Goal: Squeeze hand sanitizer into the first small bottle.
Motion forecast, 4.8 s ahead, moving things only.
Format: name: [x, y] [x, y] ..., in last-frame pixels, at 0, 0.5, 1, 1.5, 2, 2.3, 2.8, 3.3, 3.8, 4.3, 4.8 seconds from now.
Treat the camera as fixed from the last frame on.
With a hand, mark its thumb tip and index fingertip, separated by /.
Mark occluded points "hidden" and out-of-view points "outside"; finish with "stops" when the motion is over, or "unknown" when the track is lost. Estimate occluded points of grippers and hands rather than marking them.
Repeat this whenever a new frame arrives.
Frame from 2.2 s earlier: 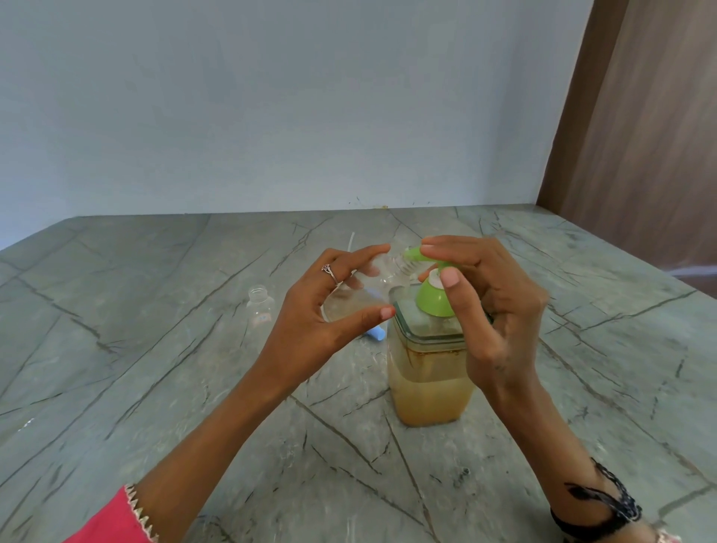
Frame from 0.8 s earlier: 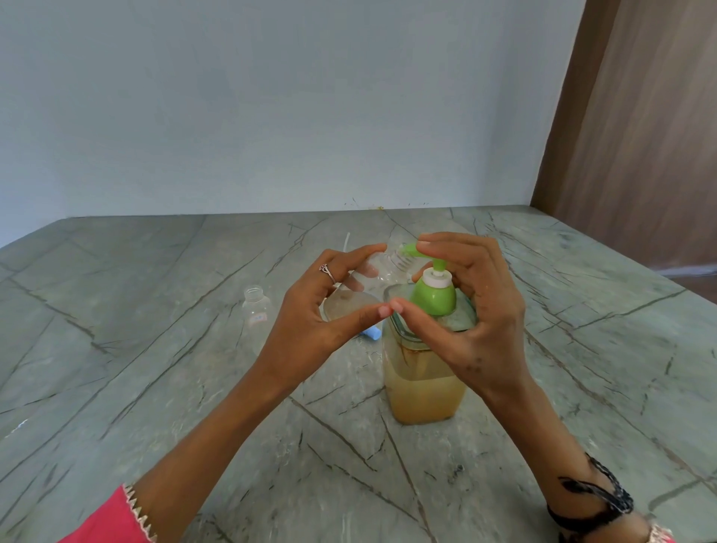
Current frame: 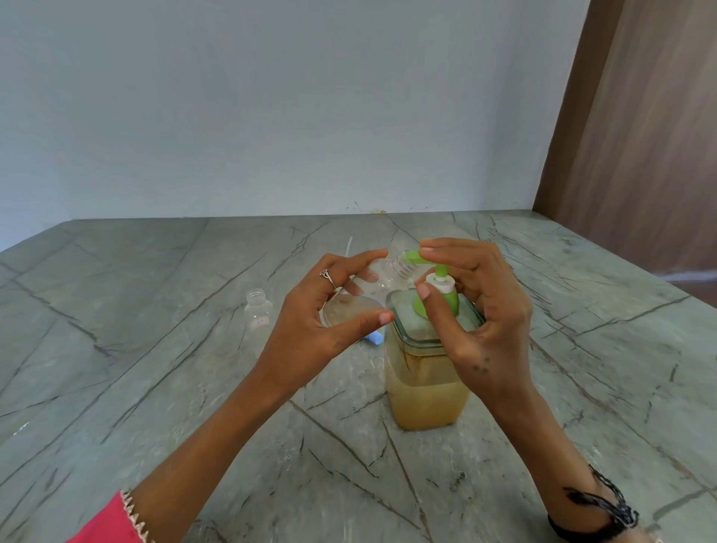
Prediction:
right hand: [423, 280]/[427, 250] [421, 276]/[423, 262] [430, 278]/[422, 238] [429, 280]/[416, 256] [419, 275]/[420, 256] [428, 277]/[424, 236] [406, 283]/[422, 248] [410, 285]/[417, 246] [412, 281]/[417, 245] [407, 285]/[419, 247] [410, 279]/[420, 255]

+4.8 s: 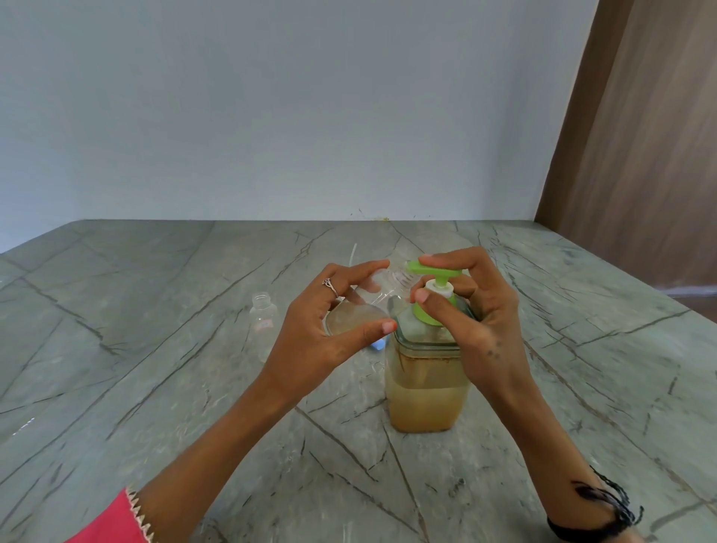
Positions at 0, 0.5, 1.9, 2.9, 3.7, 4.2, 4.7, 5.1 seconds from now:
right hand: [414, 286]/[424, 263] [415, 289]/[422, 251] [414, 297]/[431, 255] [425, 273]/[429, 261] [441, 284]/[430, 243] [447, 269]/[433, 263] [440, 283]/[439, 237] [424, 278]/[429, 264]

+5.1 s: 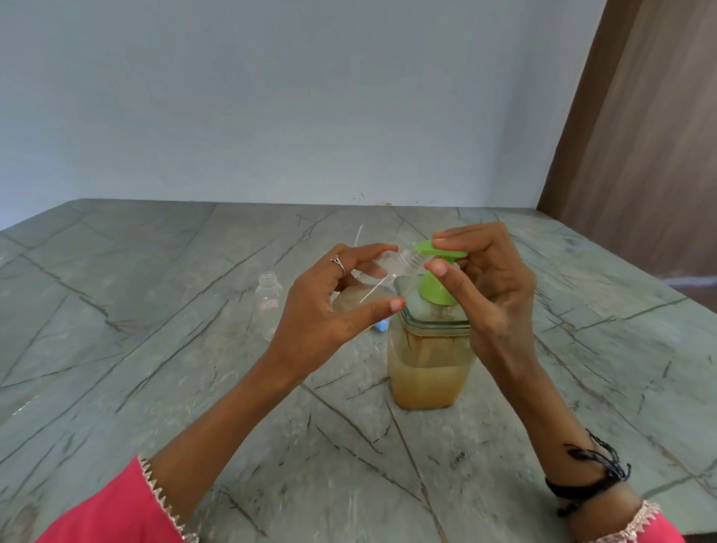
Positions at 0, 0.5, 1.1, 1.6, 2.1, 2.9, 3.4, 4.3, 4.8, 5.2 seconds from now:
left hand: [402, 296]/[393, 245] [403, 297]/[396, 243] [402, 296]/[394, 241] [401, 297]/[393, 240] [400, 299]/[392, 240] [401, 297]/[393, 239] [401, 296]/[392, 239] [403, 296]/[391, 238] [405, 295]/[396, 230] [403, 296]/[397, 242]
right hand: [432, 257]/[438, 243] [441, 266]/[434, 228] [421, 278]/[440, 234] [422, 279]/[435, 226] [424, 277]/[435, 243] [419, 280]/[432, 244] [426, 276]/[433, 219] [420, 274]/[430, 232] [428, 271]/[434, 230] [428, 271]/[430, 238]

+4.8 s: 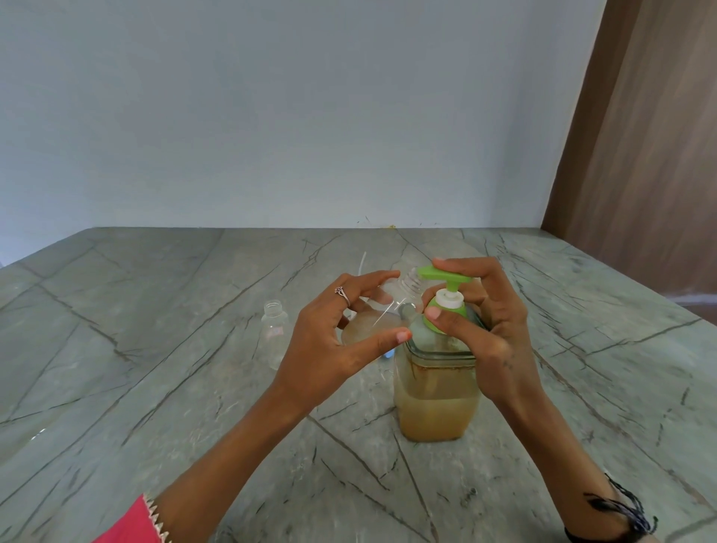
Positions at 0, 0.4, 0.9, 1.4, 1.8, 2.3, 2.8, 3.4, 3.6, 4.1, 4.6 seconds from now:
right hand: [431, 302]/[436, 262] [431, 302]/[432, 269] [455, 240]/[409, 274] [434, 253]/[410, 257] [435, 258]/[414, 241] [454, 278]/[437, 260] [433, 301]/[434, 262] [445, 306]/[434, 275] [416, 332]/[438, 265] [421, 315]/[440, 271] [434, 300]/[437, 272]

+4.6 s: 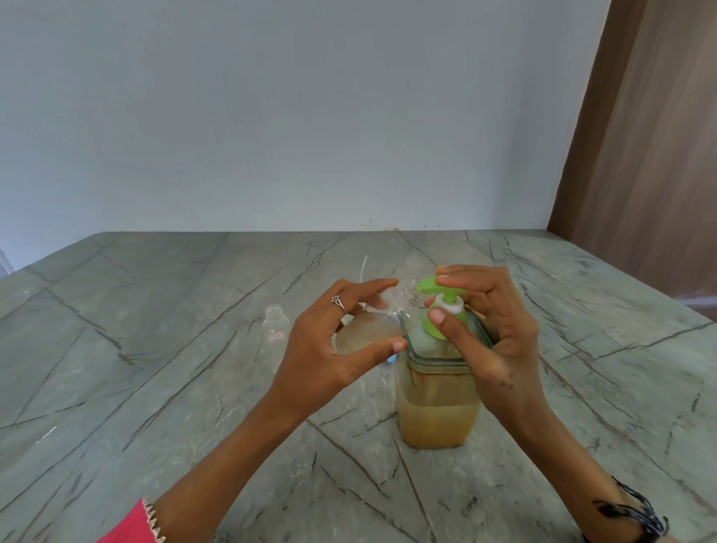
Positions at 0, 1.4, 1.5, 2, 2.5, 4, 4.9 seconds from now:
right hand: [433, 305]/[435, 277] [456, 293]/[441, 264] [452, 299]/[439, 263] [440, 295]/[442, 263] [440, 296]/[437, 273] [435, 310]/[439, 266] [438, 307]/[456, 242]

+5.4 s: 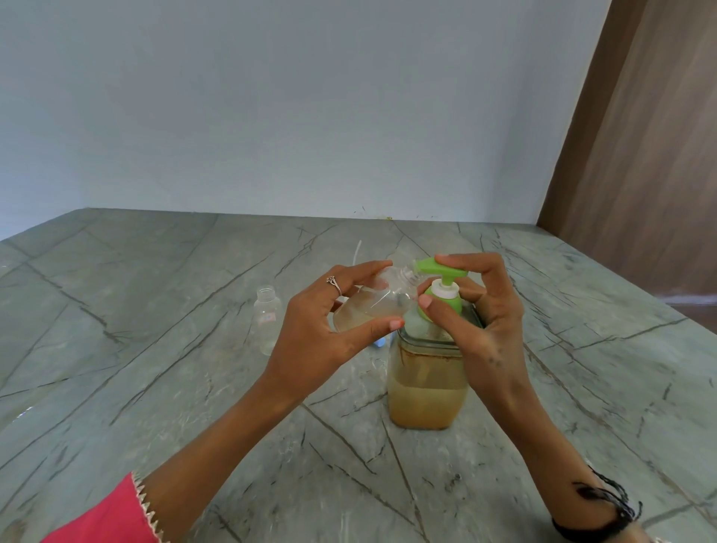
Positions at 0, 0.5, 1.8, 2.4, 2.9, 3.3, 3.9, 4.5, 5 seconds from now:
right hand: [424, 293]/[440, 261] [421, 296]/[432, 239] [417, 290]/[429, 260] [399, 370]/[438, 238] [399, 354]/[435, 255] [397, 360]/[442, 230] [394, 350]/[436, 247] [396, 358]/[438, 231] [395, 348]/[436, 250]

